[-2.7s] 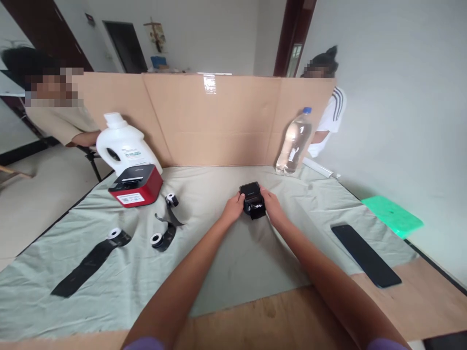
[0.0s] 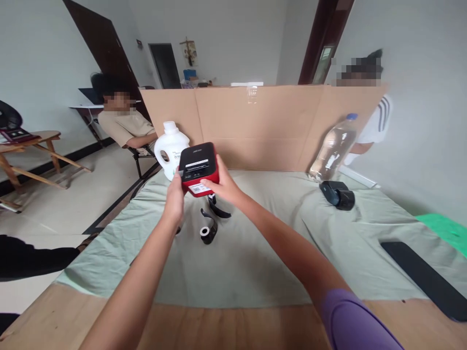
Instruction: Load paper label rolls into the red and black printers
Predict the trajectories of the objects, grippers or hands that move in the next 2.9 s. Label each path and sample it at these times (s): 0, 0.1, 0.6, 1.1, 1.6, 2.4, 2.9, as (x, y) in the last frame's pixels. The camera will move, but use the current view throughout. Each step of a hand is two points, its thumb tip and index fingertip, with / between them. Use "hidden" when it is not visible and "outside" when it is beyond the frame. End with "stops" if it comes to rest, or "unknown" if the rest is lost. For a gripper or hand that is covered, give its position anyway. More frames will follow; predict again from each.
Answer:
red label printer with black lid: (199, 169) (224, 171) (268, 203) (266, 205) stops
left hand: (177, 173)/(184, 167) (200, 175)/(206, 166) (252, 207)/(250, 194) (251, 210)/(247, 196) (250, 209)/(251, 207) (251, 211)/(252, 205) (251, 210)/(249, 202)
right hand: (200, 181)/(213, 154) (227, 184)/(239, 157) (272, 213)/(279, 192) (269, 218)/(279, 195) (269, 218)/(278, 199) (269, 217)/(283, 192) (282, 196)/(272, 193)

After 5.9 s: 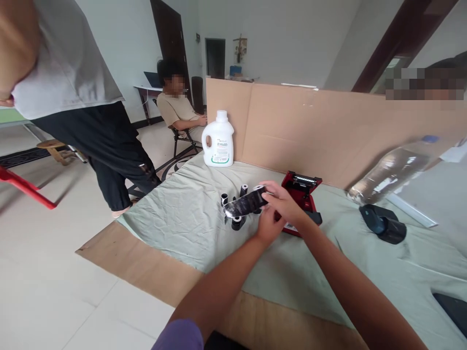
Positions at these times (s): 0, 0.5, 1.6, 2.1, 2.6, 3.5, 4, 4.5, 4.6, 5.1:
red label printer with black lid: (301, 202) (301, 202) (304, 210) (301, 211) stops
black label roll with white core: (248, 202) (300, 210) (303, 213) hidden hidden hidden hidden hidden hidden hidden
left hand: (288, 213)/(286, 209) (289, 216)/(288, 202) (298, 223)/(303, 225) (294, 219)/(294, 210) (291, 217)/(288, 199) (287, 217)/(284, 200) (285, 214)/(285, 204) (286, 214)/(287, 201) (288, 213)/(290, 199) (295, 212)/(296, 203)
right hand: (262, 193)/(258, 185) (300, 200)/(289, 196) (321, 193)/(317, 192) (316, 209)/(318, 195) (316, 208)/(312, 197) stops

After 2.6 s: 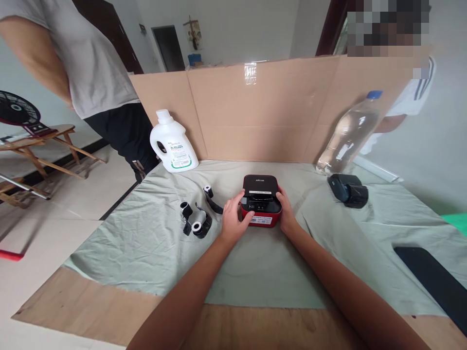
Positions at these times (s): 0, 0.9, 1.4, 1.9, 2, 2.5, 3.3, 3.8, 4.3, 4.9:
red label printer with black lid: (260, 200) (260, 201) (261, 203) (261, 202) (262, 202) (262, 201) (197, 157) (178, 175) stops
left hand: (251, 210)/(245, 193) (248, 211)/(242, 194) (245, 209)/(244, 197) (246, 209)/(245, 194) (247, 208)/(247, 192) (252, 205)/(253, 195) (182, 170)/(182, 147) (166, 178)/(168, 167) (156, 190)/(155, 184) (171, 216)/(166, 210)
right hand: (276, 194)/(273, 183) (276, 195)/(273, 183) (275, 195)/(274, 183) (278, 194)/(275, 185) (278, 194)/(275, 185) (278, 193)/(274, 185) (200, 178)/(203, 142) (180, 185)/(181, 170) (229, 197)/(227, 186) (363, 199)/(375, 193)

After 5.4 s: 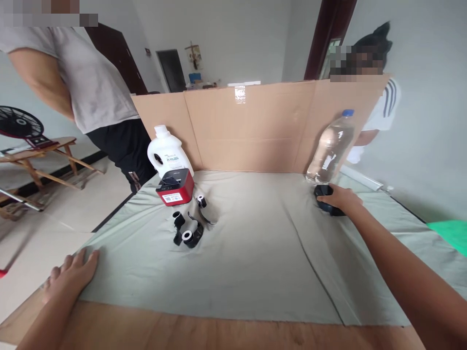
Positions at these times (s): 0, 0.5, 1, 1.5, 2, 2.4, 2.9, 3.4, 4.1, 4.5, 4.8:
small black label printer: (328, 199) (260, 229) (254, 233) stops
right hand: (316, 198)/(327, 189) (247, 229)/(259, 209) (261, 210)/(268, 199) (267, 216)/(262, 208) (266, 215)/(261, 208) (267, 216)/(267, 204) (267, 217)/(265, 206) (267, 216)/(263, 209) stops

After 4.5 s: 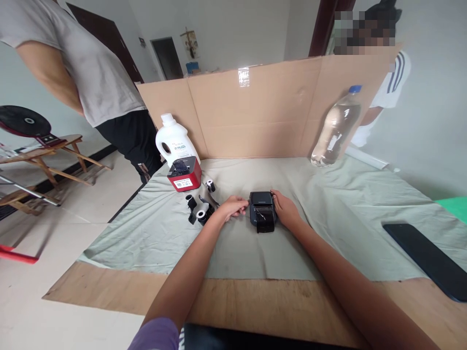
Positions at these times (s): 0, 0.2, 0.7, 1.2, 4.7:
black label roll with white core: (204, 215) (204, 215) (204, 215) (204, 215) (198, 189)
right hand: (274, 196)/(269, 192) (274, 196)/(268, 193) (275, 197)/(269, 193) (272, 184)/(269, 192) (200, 192)/(194, 185)

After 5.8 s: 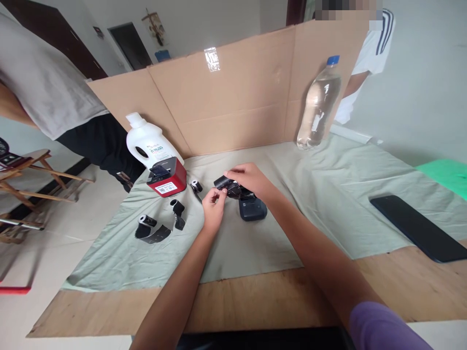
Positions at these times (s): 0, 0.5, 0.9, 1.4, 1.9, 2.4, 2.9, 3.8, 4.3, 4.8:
black label roll with white core: (225, 184) (218, 185) (218, 187) (216, 188) (220, 190) (221, 190) (240, 183) (248, 196) (249, 199) (249, 206)
left hand: (226, 189)/(224, 199) (218, 188)/(215, 179) (216, 189)/(216, 187) (215, 189)/(215, 190) (217, 190)/(218, 188) (218, 191)/(217, 187) (241, 207)/(229, 190) (255, 216)/(246, 200) (255, 217)/(248, 200) (257, 219)/(258, 219)
right hand: (224, 172)/(228, 181) (219, 178)/(225, 186) (222, 190)/(218, 190) (220, 192)/(217, 192) (228, 192)/(222, 190) (229, 189)/(223, 190) (246, 180)/(242, 178) (256, 187)/(250, 184) (256, 188)/(253, 189) (251, 180)/(247, 178)

